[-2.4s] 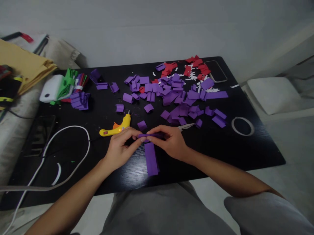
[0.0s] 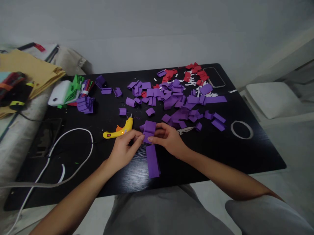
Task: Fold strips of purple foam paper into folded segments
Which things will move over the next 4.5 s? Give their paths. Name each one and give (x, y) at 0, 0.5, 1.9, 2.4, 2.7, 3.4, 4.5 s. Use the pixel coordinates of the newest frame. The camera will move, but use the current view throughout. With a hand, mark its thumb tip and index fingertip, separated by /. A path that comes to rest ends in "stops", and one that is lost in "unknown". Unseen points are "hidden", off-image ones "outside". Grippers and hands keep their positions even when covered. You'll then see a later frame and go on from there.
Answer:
stack of folded purple foam segments: (85, 104) (85, 104) (85, 104) (86, 104) (86, 102) (114, 110) (148, 129)
right hand: (147, 140)/(152, 129) (146, 143)/(150, 133) (148, 134)/(152, 133) (148, 136)/(152, 134) (148, 136)/(152, 135) (149, 136)/(152, 133) (151, 134)/(155, 132)

